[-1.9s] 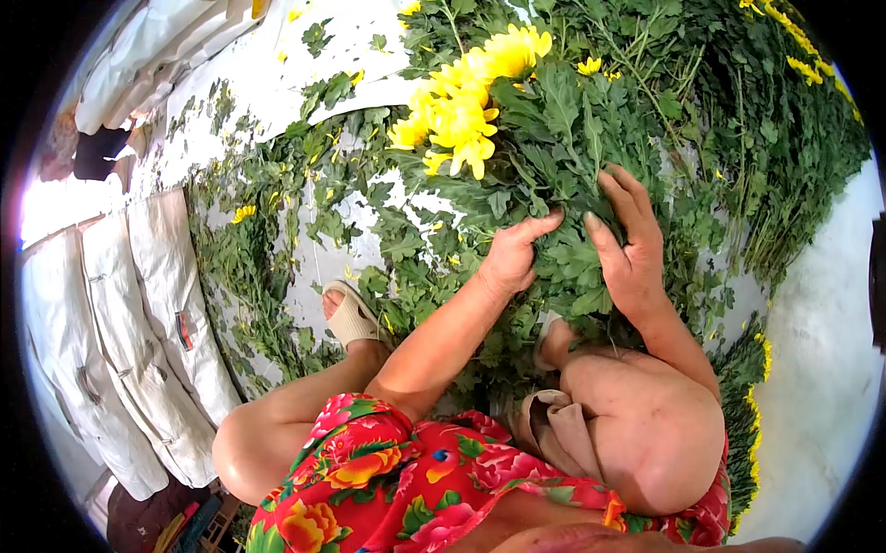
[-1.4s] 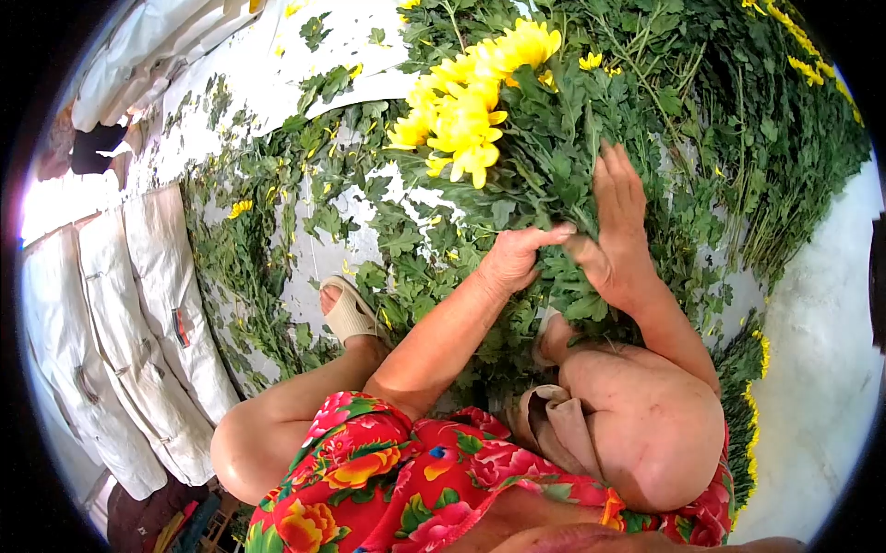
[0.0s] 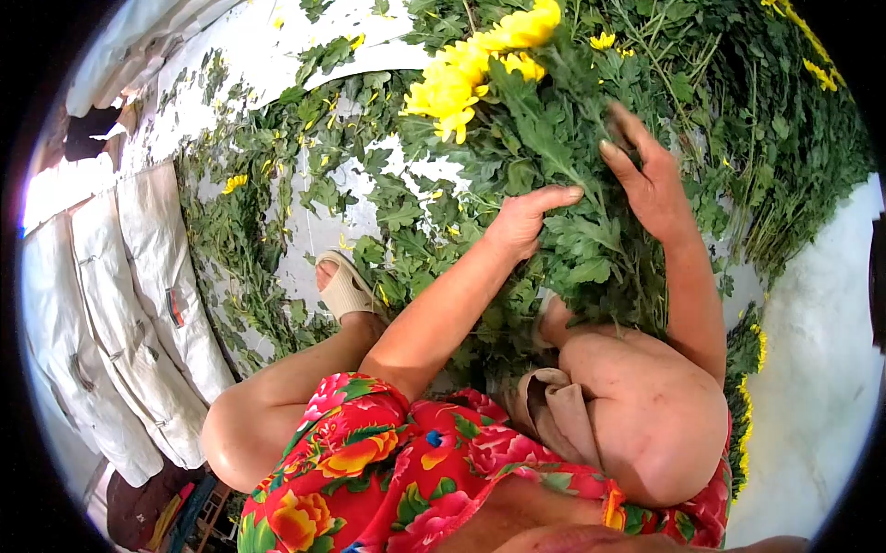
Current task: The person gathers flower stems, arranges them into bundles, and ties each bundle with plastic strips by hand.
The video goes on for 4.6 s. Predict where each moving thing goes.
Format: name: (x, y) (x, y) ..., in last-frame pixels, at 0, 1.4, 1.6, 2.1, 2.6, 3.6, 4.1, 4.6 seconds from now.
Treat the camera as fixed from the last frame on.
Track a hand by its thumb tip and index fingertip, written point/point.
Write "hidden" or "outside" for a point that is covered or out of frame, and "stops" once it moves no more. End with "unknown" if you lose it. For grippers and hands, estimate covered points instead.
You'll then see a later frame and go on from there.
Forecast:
large bundle of yellow chrysanthemums: (556, 159) (554, 185) hidden (305, 511) (349, 365) (476, 428) (496, 416) (497, 365)
right hand: (611, 138)/(623, 98) (677, 272)/(678, 237) (649, 306)/(656, 281) outside (538, 398)/(524, 366) (605, 426)/(533, 464) (599, 425)/(594, 437) (681, 343)/(684, 329)

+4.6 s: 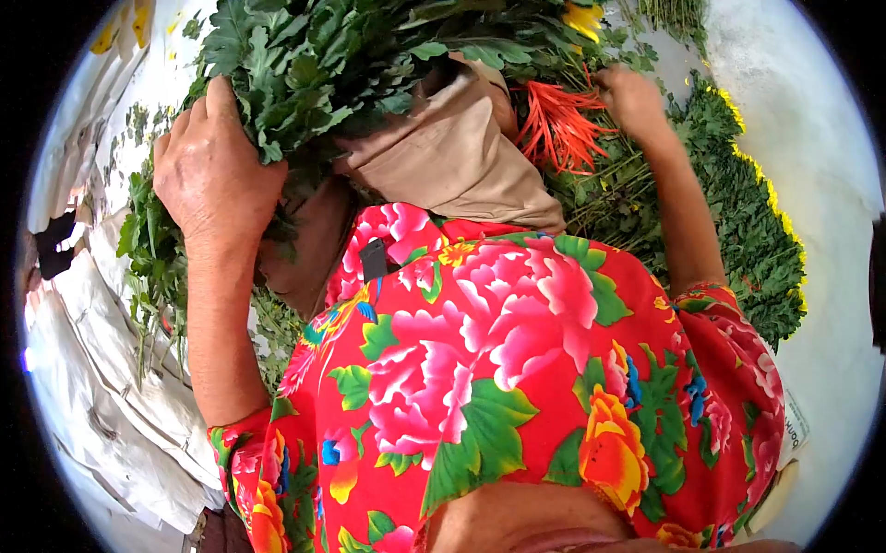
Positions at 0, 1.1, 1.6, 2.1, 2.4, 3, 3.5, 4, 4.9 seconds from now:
large bundle of yellow chrysanthemums: (305, 83) (296, 80) (293, 78) (301, 66) (292, 59) (224, 48) (259, 33) (290, 114) (259, 180)
red plastic strip: hidden hidden (608, 104) (660, 75) (688, 60) (146, 108) (300, 198) (252, 99) (260, 124)
left hand: (248, 146)/(223, 92) (247, 154)/(218, 93) (245, 149)/(216, 90) (238, 145)/(212, 90) (230, 147)/(204, 84) (215, 165)/(239, 120) (239, 114)/(213, 97) (303, 142)/(274, 134) (195, 103)/(188, 103)
right hand: (608, 84)/(601, 72) (598, 115)/(592, 98) (618, 106)/(620, 98) (722, 102)/(719, 96) (725, 97)/(721, 92) (387, 28)/outside (390, 334)/(357, 337) (207, 74)/(207, 88) (209, 58)/(204, 75)

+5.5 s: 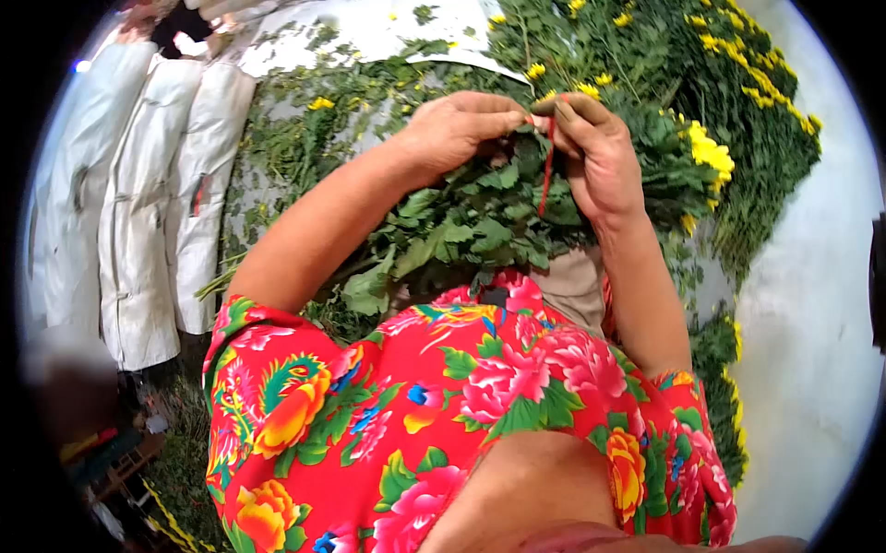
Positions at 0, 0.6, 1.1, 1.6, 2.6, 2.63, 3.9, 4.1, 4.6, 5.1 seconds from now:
large bundle of yellow chrysanthemums: (526, 194) (534, 197) (534, 195) (532, 197) (531, 195) (530, 193) (531, 198) (529, 197) (523, 190) (502, 208)
red plastic strip: (550, 155) (552, 153) (554, 166) (535, 160) (541, 169) (541, 167) (539, 186) (540, 189) (531, 187) (547, 158)
left hand: (521, 118)/(527, 132) (520, 127)/(527, 131) (530, 157)/(525, 150) (529, 151)/(525, 150) (529, 148)/(518, 147) (528, 147)/(517, 147) (508, 146)/(536, 140) (508, 148)/(540, 136) (467, 139)/(490, 129) (533, 128)/(522, 139)
right hand: (561, 107)/(544, 106) (568, 107)/(551, 101) (558, 97)/(544, 90) (540, 145)/(541, 126) (560, 166)/(558, 157) (560, 168)/(557, 159) (548, 154)/(535, 134) (546, 153)/(535, 140) (579, 211)/(570, 199) (580, 193)/(580, 196)

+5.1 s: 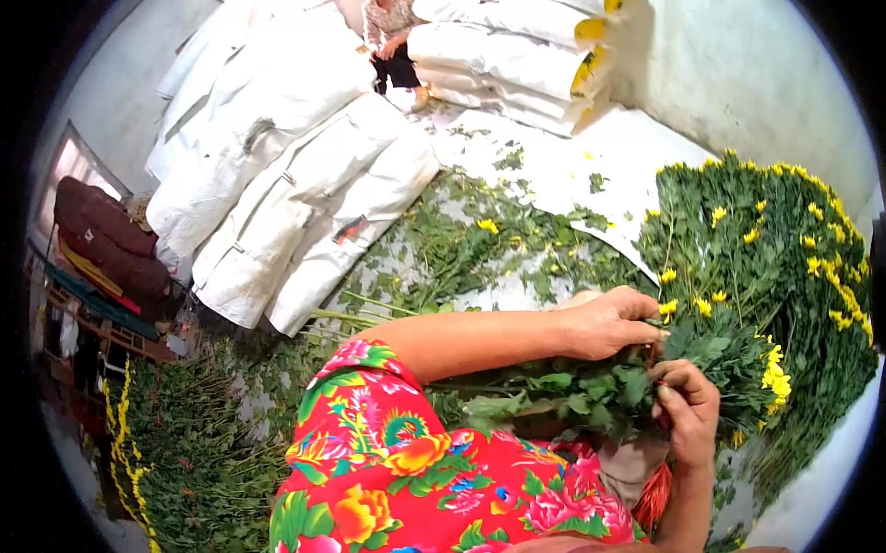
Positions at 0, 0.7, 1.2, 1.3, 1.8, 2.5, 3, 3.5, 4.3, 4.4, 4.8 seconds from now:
large bundle of yellow chrysanthemums: (609, 384) (645, 357) (652, 357) (652, 357) (638, 362) (625, 360) (628, 356) (628, 357) (679, 345) (704, 345) (777, 465)
red plastic strip: (653, 359) (647, 355) (655, 339) (658, 335) (645, 332) hidden hidden (650, 349) (656, 339) (695, 334) (738, 491)
left hand: (653, 335)/(642, 340) (656, 313)/(645, 332) (646, 358)/(651, 348) (646, 350)/(649, 342) (651, 352)/(643, 345) (649, 359)/(652, 349) (648, 351)/(655, 337) (646, 333)/(653, 323) (631, 365)/(670, 309) (673, 369)/(705, 310) (767, 339)/(788, 285)
right hand: (665, 391)/(664, 393) (663, 386)/(658, 385) (670, 355)/(673, 346) (671, 349)/(675, 334) (677, 367)/(674, 349) (665, 344)/(664, 322) (663, 332)/(658, 326) (672, 342)/(671, 333) (594, 398)/(612, 358) (624, 394)/(647, 349) unknown

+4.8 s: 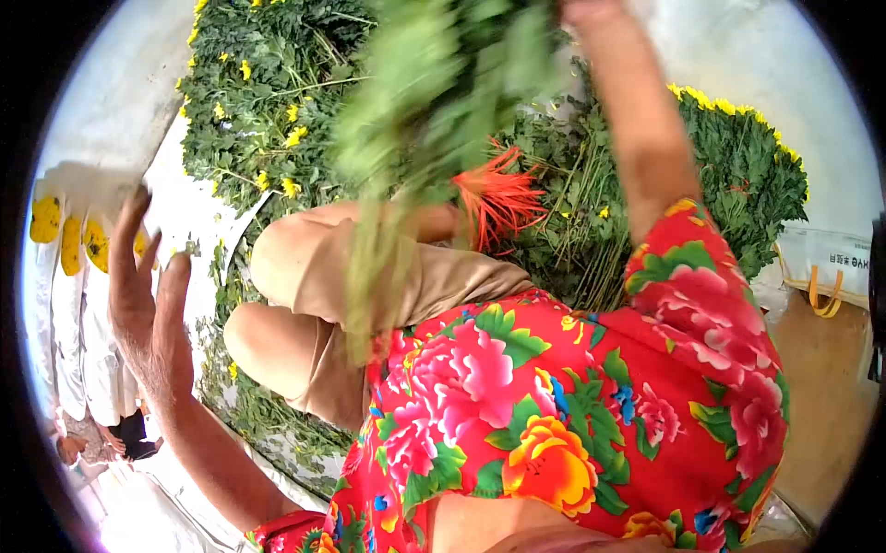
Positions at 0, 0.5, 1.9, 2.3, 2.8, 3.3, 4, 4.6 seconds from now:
large bundle of yellow chrysanthemums: (450, 76) (641, 129) hidden hidden hidden hidden hidden hidden
red plastic strip: (505, 120) (648, 81) hidden hidden hidden hidden hidden hidden
small bunch of yellow chrysanthemums: hidden hidden (349, 152) (313, 152) (316, 185) (342, 185) (321, 183) (297, 228)
left hand: (173, 253)/(139, 200) (167, 340)/(168, 332) (328, 171)/(338, 168) (298, 154)/(311, 153) (296, 182)/(307, 179) (311, 174)/(323, 169) (295, 172)/(307, 168) (278, 216)/(289, 208)
right hand: outside (645, 105)/(679, 98) (401, 134)/(403, 113) (379, 162)/(361, 141) (394, 152)/(399, 134) (392, 160)/(420, 136) (380, 150)/(401, 138) (383, 144)/(379, 128)

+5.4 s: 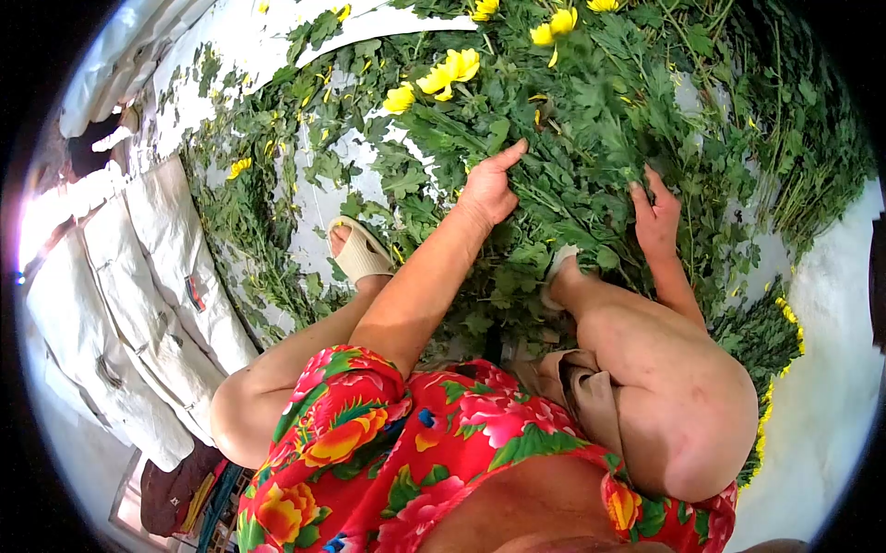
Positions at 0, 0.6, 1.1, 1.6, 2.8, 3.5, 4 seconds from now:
small bunch of yellow chrysanthemums: (526, 173) (541, 152) (530, 152) (528, 126) (563, 98) (551, 150) (540, 153)
handful of leafy yellow flower stems: hidden hidden hidden hidden hidden (804, 61) (790, 45)
left hand: (524, 139)/(537, 135) (538, 136)/(558, 129) (518, 127)/(542, 128) (535, 103)/(552, 101) (531, 70)/(566, 69) (504, 78)/(522, 76) (485, 86)/(501, 87)
right hand: (630, 184)/(639, 163) (591, 200)/(595, 162) (612, 148)/(620, 131) (633, 188)/(639, 166) (662, 179)/(664, 145) (721, 149)/(751, 116) (777, 86)/(816, 94)

